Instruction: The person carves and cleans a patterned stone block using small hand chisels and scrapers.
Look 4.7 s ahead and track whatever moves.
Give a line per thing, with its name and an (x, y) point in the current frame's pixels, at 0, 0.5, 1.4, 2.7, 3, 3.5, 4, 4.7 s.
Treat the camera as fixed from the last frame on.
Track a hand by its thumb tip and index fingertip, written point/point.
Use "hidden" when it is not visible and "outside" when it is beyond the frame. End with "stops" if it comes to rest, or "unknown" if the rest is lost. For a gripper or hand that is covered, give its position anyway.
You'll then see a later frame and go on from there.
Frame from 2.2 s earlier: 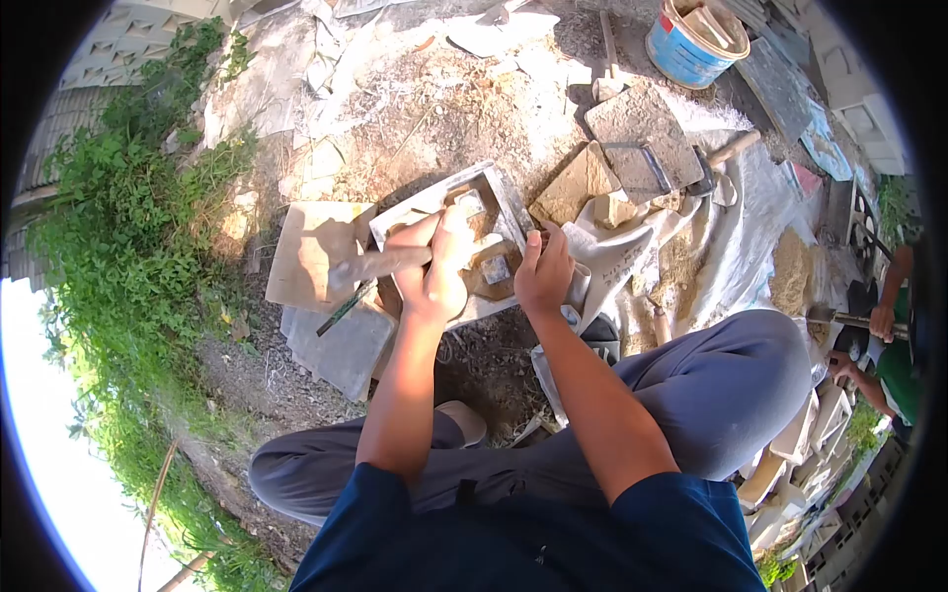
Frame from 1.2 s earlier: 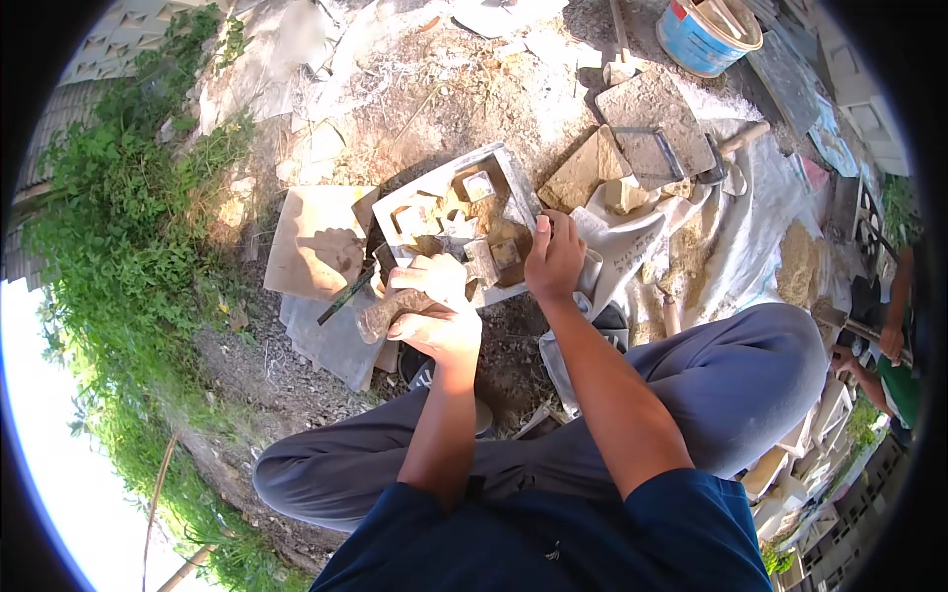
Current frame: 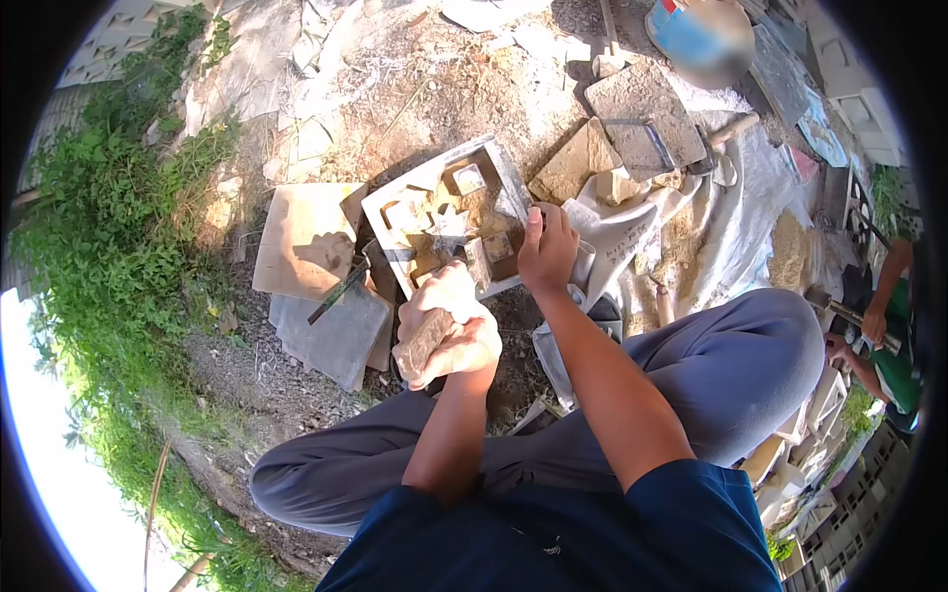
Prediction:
metal tamping tool with a flat handle and block head: (440, 296) (472, 299) (452, 301) (382, 366) (366, 333) (351, 320) (358, 324) (327, 331)
left hand: (403, 383)/(456, 296) (472, 380)/(488, 310) (470, 314)/(480, 296) (399, 276)/(397, 273) (388, 266)/(398, 269) stops
right hand: (532, 213)/(538, 205) (531, 214)/(538, 207) (533, 211)/(538, 206) (401, 357)/(443, 369) (357, 285)/(424, 325) (339, 301)/(411, 328) (344, 291)/(414, 322) (290, 281)/(354, 309)

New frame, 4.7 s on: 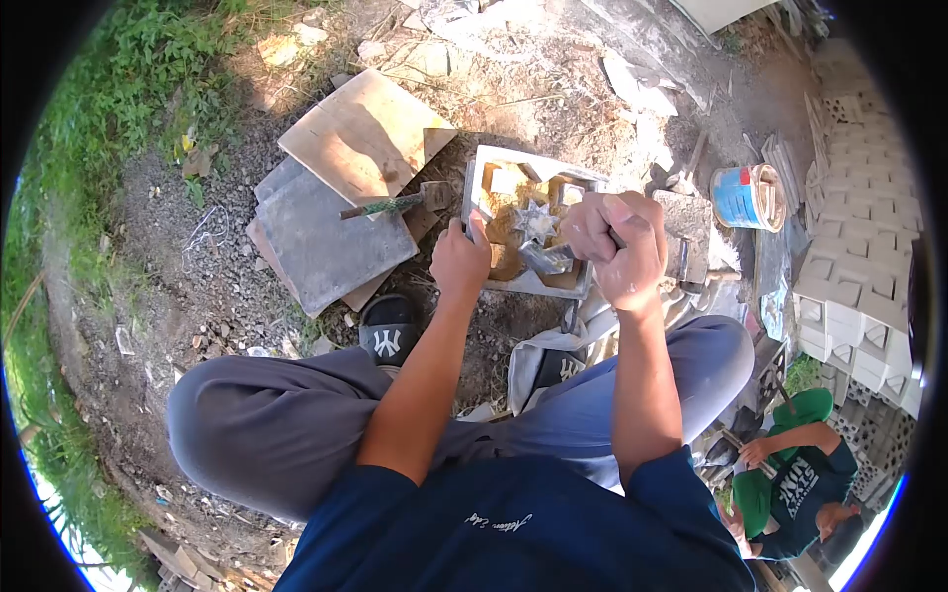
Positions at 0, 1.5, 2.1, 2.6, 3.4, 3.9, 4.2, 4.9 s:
metal tamping tool with a flat handle and block head: (572, 250) (600, 293) (617, 306) (670, 306) (663, 298) (664, 279) (654, 255) (652, 253)
right hand: (614, 192)/(618, 251) (687, 298)/(656, 324) (678, 316)/(660, 336) (753, 307)/(722, 330) (736, 299)/(694, 318) (736, 277)/(691, 301) (712, 225)/(679, 263) (709, 233)/(683, 276)

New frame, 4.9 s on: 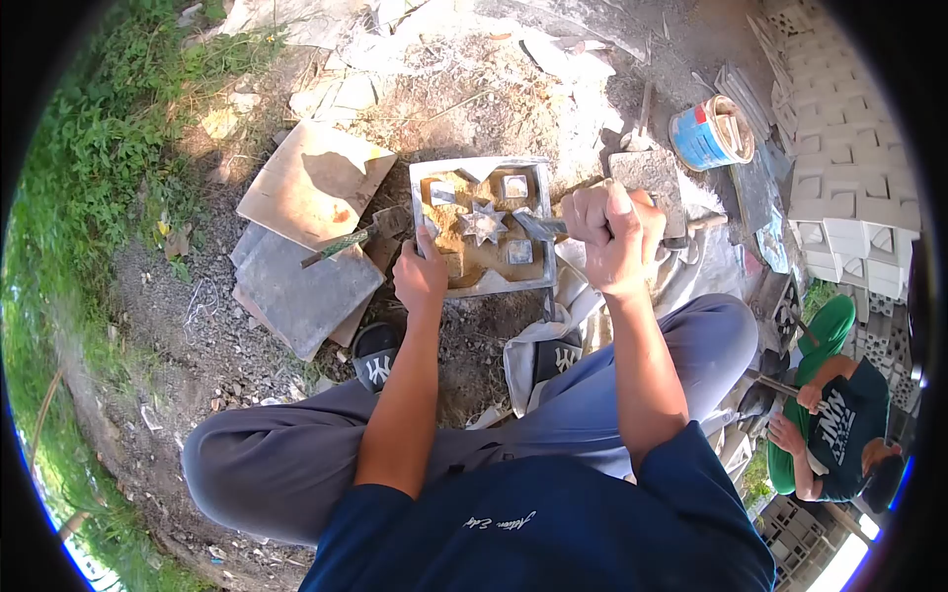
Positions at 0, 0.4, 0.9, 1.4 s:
right hand: (615, 185)/(609, 240) (625, 202)/(616, 251) (602, 182)/(610, 237) (591, 180)/(604, 233)

